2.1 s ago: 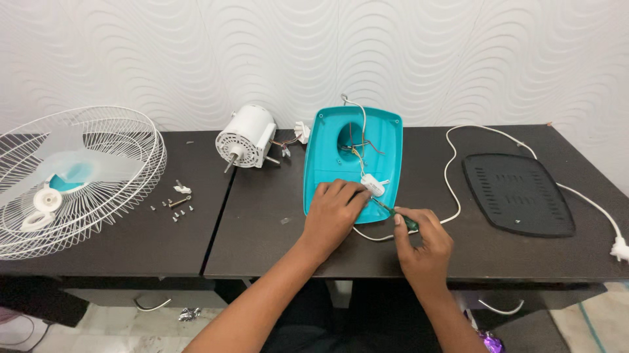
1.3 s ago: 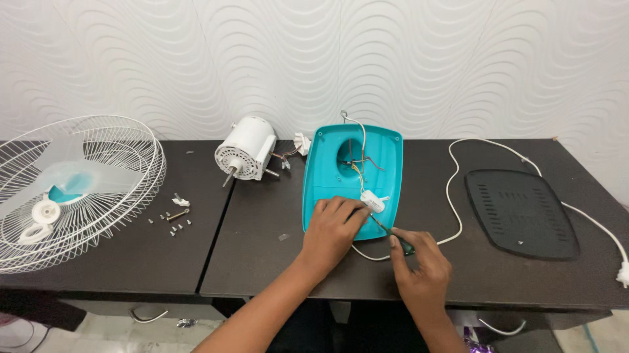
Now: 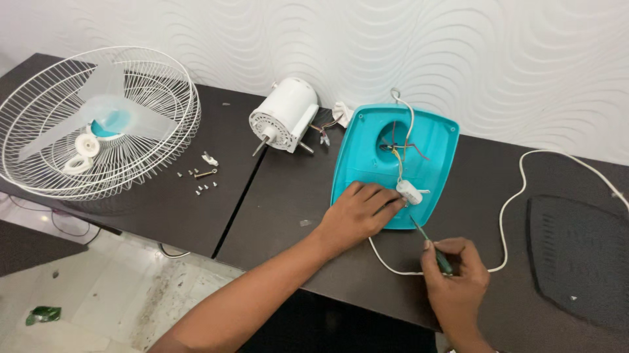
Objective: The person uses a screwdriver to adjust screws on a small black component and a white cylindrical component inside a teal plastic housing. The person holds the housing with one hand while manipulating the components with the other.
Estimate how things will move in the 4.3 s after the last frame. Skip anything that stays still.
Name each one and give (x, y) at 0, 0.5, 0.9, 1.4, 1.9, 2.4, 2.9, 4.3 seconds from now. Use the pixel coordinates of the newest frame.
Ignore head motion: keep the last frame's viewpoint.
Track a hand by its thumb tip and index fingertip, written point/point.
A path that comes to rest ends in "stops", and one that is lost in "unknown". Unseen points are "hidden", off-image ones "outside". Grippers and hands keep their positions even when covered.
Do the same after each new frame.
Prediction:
green-handled screwdriver: (431, 247) (434, 215) (411, 187) (413, 195) (419, 211) (412, 213) stops
left hand: (387, 213)/(402, 200) (386, 201)/(395, 188) (377, 196)/(387, 178) (374, 203)/(386, 187) stops
right hand: (426, 245)/(435, 248) (429, 216)/(440, 217) (408, 188)/(414, 186) (405, 198)/(413, 193) (418, 213)/(417, 203) (409, 214)/(409, 205) stops

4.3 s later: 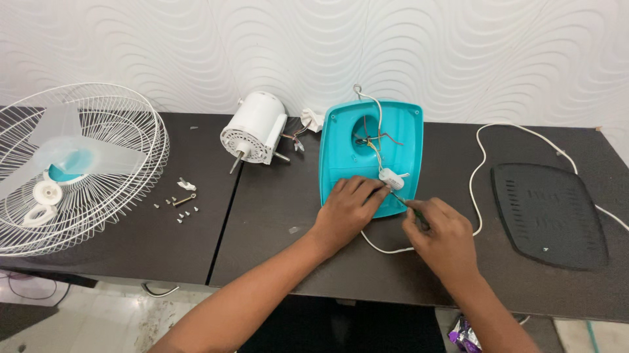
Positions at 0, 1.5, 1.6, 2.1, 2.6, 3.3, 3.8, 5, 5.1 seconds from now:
right hand: (407, 213)/(410, 205) (404, 217)/(416, 215) (403, 216)/(416, 218) (404, 214)/(416, 211) (403, 214)/(410, 209) (404, 216)/(408, 210) (398, 221)/(405, 211) (404, 221)/(414, 220) (405, 217)/(415, 219)

